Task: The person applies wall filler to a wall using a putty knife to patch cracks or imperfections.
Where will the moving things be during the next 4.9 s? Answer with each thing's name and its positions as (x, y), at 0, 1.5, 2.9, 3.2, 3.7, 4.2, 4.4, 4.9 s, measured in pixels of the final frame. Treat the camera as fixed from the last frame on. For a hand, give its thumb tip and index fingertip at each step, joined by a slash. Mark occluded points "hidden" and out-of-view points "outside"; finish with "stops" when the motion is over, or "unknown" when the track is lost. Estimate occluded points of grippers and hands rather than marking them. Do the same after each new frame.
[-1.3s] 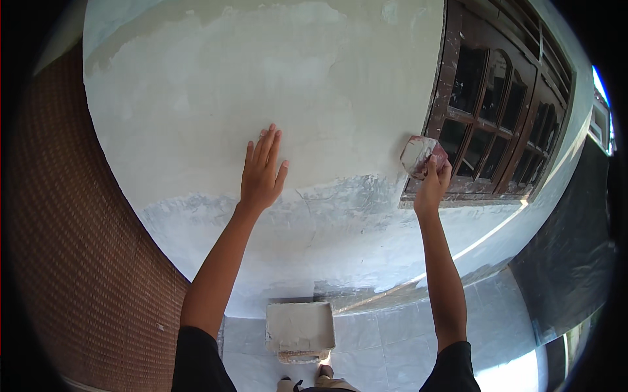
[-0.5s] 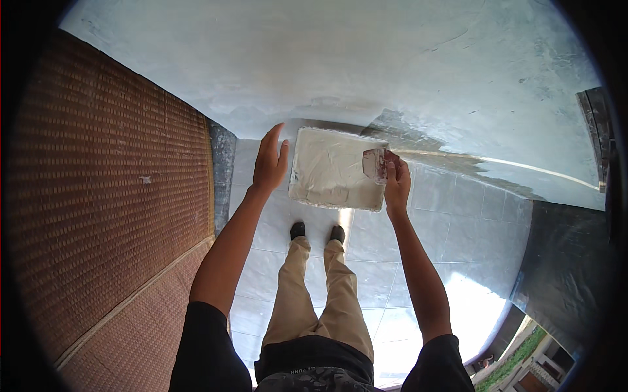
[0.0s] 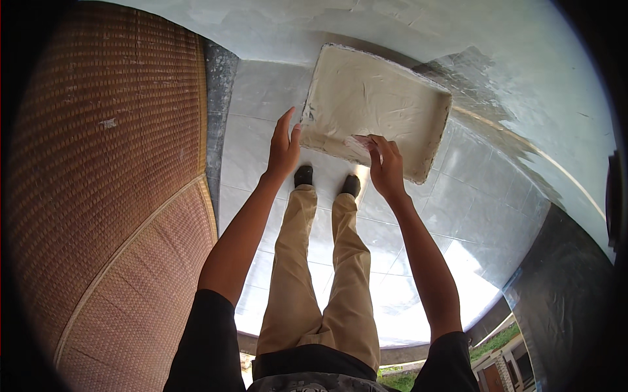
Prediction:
red plastic putty knife: (364, 143) (345, 143) hidden hidden hidden hidden hidden hidden
right hand: (373, 146)/(369, 136) (353, 134)/(344, 131) unknown

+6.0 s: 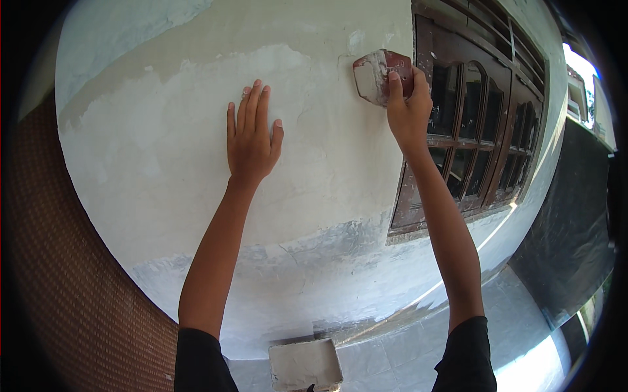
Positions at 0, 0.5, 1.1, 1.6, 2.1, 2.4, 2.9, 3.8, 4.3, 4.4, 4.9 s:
red plastic putty knife: (383, 77) (401, 64) (381, 75) (417, 81) (405, 70) (389, 54) (414, 54) (425, 72) (425, 76) (443, 85) (406, 61)
right hand: (388, 76)/(398, 67) (407, 60)/(412, 59) (393, 70)/(401, 65) (421, 77)/(425, 77) (415, 66)/(418, 64) (399, 50)/(408, 48) (416, 48)/(422, 51) (429, 67)/(435, 68) (428, 72)/(435, 70) (451, 83)/(457, 85) (415, 55)/(424, 53)

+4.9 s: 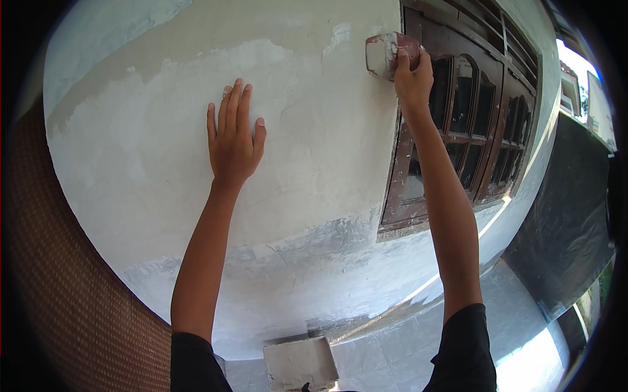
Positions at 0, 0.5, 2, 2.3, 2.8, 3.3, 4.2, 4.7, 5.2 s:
red plastic putty knife: (392, 55) (369, 64) (397, 41) (414, 48) (383, 69) (386, 83) (393, 80) (390, 77) (426, 77)
right hand: (402, 49)/(411, 47) (380, 60)/(388, 54) (406, 39)/(414, 38) (424, 45)/(432, 48) (392, 65)/(402, 61) (396, 81)/(403, 77) (404, 78)/(411, 75) (400, 75)/(406, 73) (437, 76)/(442, 79)

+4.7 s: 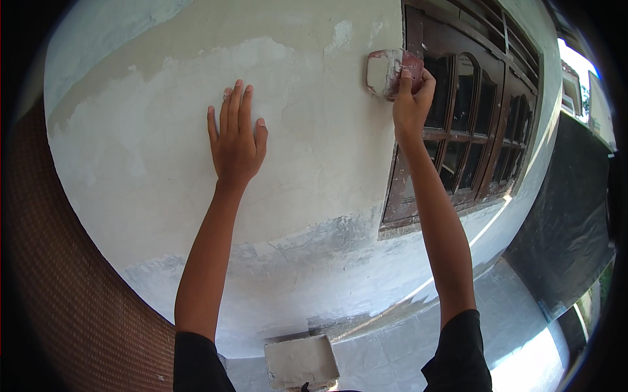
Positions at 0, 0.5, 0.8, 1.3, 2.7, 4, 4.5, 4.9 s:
red plastic putty knife: (394, 73) (430, 73) (369, 78) (373, 81) (420, 85) (392, 82) (396, 91) (410, 92)
right hand: (405, 71)/(411, 69) (441, 73)/(447, 77) (382, 74)/(390, 67) (384, 77)/(395, 72) (429, 84)/(435, 84) (410, 82)/(418, 78) (410, 89)/(419, 85) (422, 91)/(426, 88)

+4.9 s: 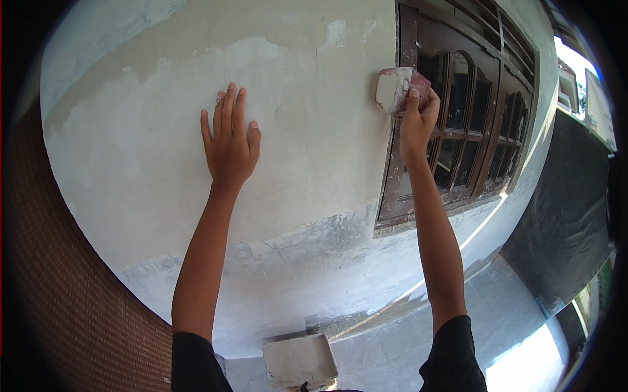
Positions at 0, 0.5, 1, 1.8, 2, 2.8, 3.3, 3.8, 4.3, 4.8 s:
red plastic putty knife: (402, 91) (407, 96) (402, 92) (419, 97) (373, 82) (401, 89) (390, 96) (410, 95) (418, 98) (393, 82)
right hand: (414, 89)/(418, 87) (415, 93)/(419, 90) (413, 91)/(422, 87) (422, 94)/(430, 93) (387, 80)/(396, 73) (409, 88)/(419, 85) (400, 90)/(403, 87) (415, 91)/(420, 89) (426, 96)/(434, 94) (406, 83)/(416, 78)

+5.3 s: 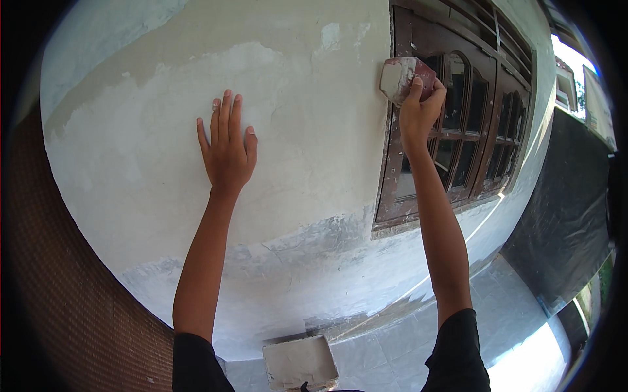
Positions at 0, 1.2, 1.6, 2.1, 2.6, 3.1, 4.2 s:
red plastic putty knife: (407, 80) (365, 61) (416, 89) (416, 105) (389, 104) (406, 101) (373, 193)
right hand: (413, 77)/(422, 75) (380, 58)/(389, 53) (426, 88)/(431, 89) (425, 102)/(429, 100) (397, 101)/(400, 97) (413, 100)/(418, 99) (383, 192)/(383, 187)

